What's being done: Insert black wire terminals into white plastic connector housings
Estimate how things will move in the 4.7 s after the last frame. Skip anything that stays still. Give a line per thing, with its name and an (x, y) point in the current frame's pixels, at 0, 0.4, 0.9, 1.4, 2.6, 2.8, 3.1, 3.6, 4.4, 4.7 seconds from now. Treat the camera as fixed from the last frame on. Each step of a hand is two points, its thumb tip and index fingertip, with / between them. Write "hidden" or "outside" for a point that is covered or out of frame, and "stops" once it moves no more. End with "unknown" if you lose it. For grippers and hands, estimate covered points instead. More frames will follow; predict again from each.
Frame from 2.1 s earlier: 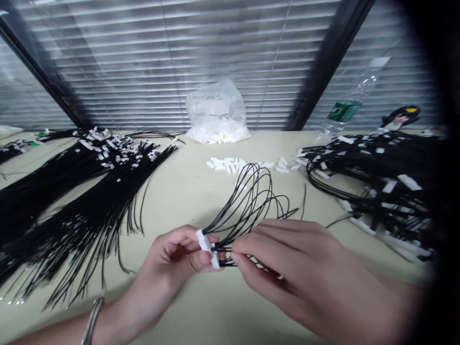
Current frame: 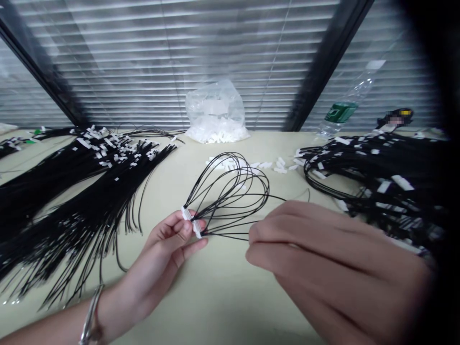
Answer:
looped black wire harness with white connectors: (224, 196) (224, 198) (228, 203) (229, 202) (228, 198) (232, 202) (235, 208) (237, 210) (232, 207) (217, 189)
left hand: (196, 227)/(192, 222) (197, 228)/(194, 220) (199, 232)/(198, 223) (199, 231)/(199, 223) (195, 227)/(193, 221) (198, 233)/(194, 224) (204, 241)/(206, 235) (208, 247)/(211, 243) (206, 240)/(203, 241) (187, 221)/(183, 214)
right hand: (275, 256)/(250, 263) (256, 242)/(237, 239) (248, 239)/(233, 244) (250, 252)/(241, 259) unknown

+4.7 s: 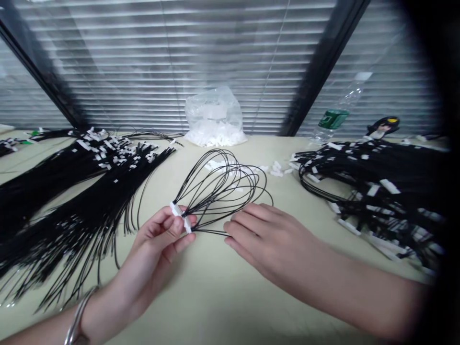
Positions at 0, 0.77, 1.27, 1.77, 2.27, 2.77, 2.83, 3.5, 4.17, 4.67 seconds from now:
looped black wire harness with white connectors: (216, 192) (208, 191) (204, 190) (209, 196) (228, 214) (229, 214) (229, 214) (229, 215) (234, 224) (247, 246)
left hand: (187, 222)/(184, 215) (177, 218)/(176, 212) (178, 217)/(176, 211) (183, 220)/(182, 217) (201, 238)/(203, 230) (201, 240)/(203, 234) (201, 241)/(203, 234) (203, 244)/(204, 243) (216, 240)/(216, 243) (198, 305)/(193, 290)
right hand: (242, 242)/(235, 243) (247, 228)/(240, 227) (264, 217)/(245, 219) unknown

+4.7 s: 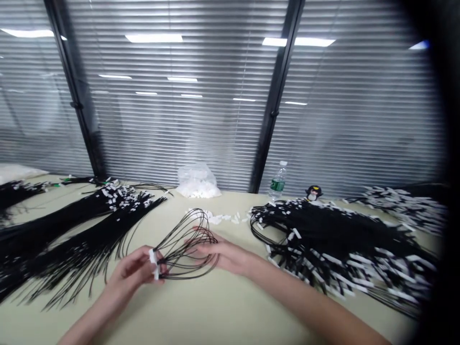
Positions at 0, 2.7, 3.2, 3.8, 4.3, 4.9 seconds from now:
right hand: (198, 250)/(196, 227) (256, 266)/(248, 248) unknown

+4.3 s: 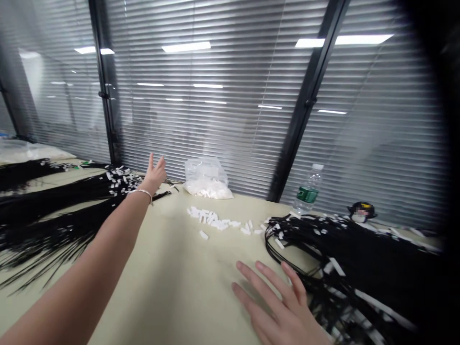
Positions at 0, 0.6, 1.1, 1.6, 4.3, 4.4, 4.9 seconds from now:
black wire bundle with white connectors: hidden (162, 173) (200, 180) (261, 193) (183, 279) (186, 278) (210, 297)
left hand: (174, 174)/(175, 167) (207, 134)/(214, 137) (260, 154)/(278, 161) (250, 152)/(258, 153) (146, 256)/(166, 245) (146, 254)/(166, 242) (182, 269)/(201, 257)
right hand: (249, 307)/(237, 289) (249, 304)/(235, 284) (258, 286)/(253, 255) (261, 287)/(241, 259) (228, 224)/(231, 211) (228, 224)/(231, 212) (186, 231)/(189, 210)

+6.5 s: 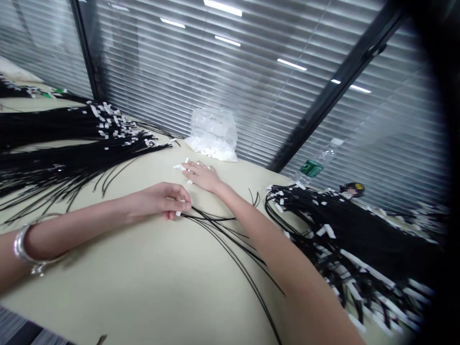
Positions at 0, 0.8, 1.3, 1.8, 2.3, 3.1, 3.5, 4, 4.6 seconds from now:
black wire bundle with white connectors: (219, 230) (219, 230) (213, 232) (214, 236) (210, 234) (216, 233) (217, 231) (220, 239) (222, 247)
long white plastic connector housing: hidden hidden (199, 203) (200, 206) (193, 214) (193, 210) (193, 205) (190, 209) (185, 211)
left hand: (193, 206)/(191, 205) (189, 212)/(196, 206) (189, 221)/(198, 215) (191, 221)/(196, 216) (191, 221)/(195, 216) (187, 209)/(198, 212) (189, 206)/(206, 207) (187, 211)/(200, 211) (178, 218)/(191, 216)
right hand: (186, 175)/(187, 165) (187, 173)/(183, 170) (195, 201)/(199, 196) (197, 204)/(198, 206) (197, 208)/(195, 211) (203, 213)/(202, 215) (200, 214)/(202, 215) (201, 214)/(201, 217) (204, 223)/(201, 229)

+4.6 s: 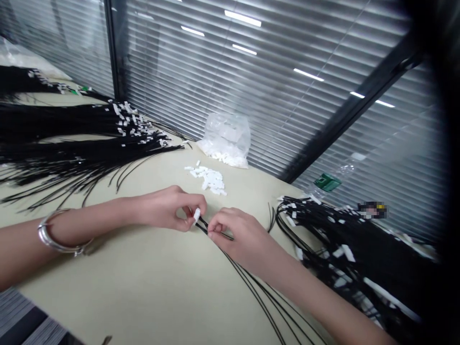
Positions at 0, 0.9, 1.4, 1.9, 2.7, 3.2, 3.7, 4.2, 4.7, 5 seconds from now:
black wire bundle with white connectors: (234, 259) (231, 259) (231, 261) (229, 255) (228, 249) (231, 251) (238, 249) (235, 267) stops
long white plastic connector housing: (197, 216) (195, 216) (195, 215) (195, 216) (194, 214) (194, 215) (201, 211) (204, 227) stops
left hand: (189, 222)/(203, 222) (188, 222)/(199, 221) (187, 223)/(199, 220) (189, 224)/(197, 215) (189, 222)/(191, 215) (191, 224)/(191, 213) (199, 213)/(196, 196) (202, 234)/(200, 212) stops
right hand: (215, 230)/(212, 236) (224, 223)/(213, 227) (214, 228)/(210, 230) (217, 221)/(216, 228) (286, 183)/(259, 184) unknown

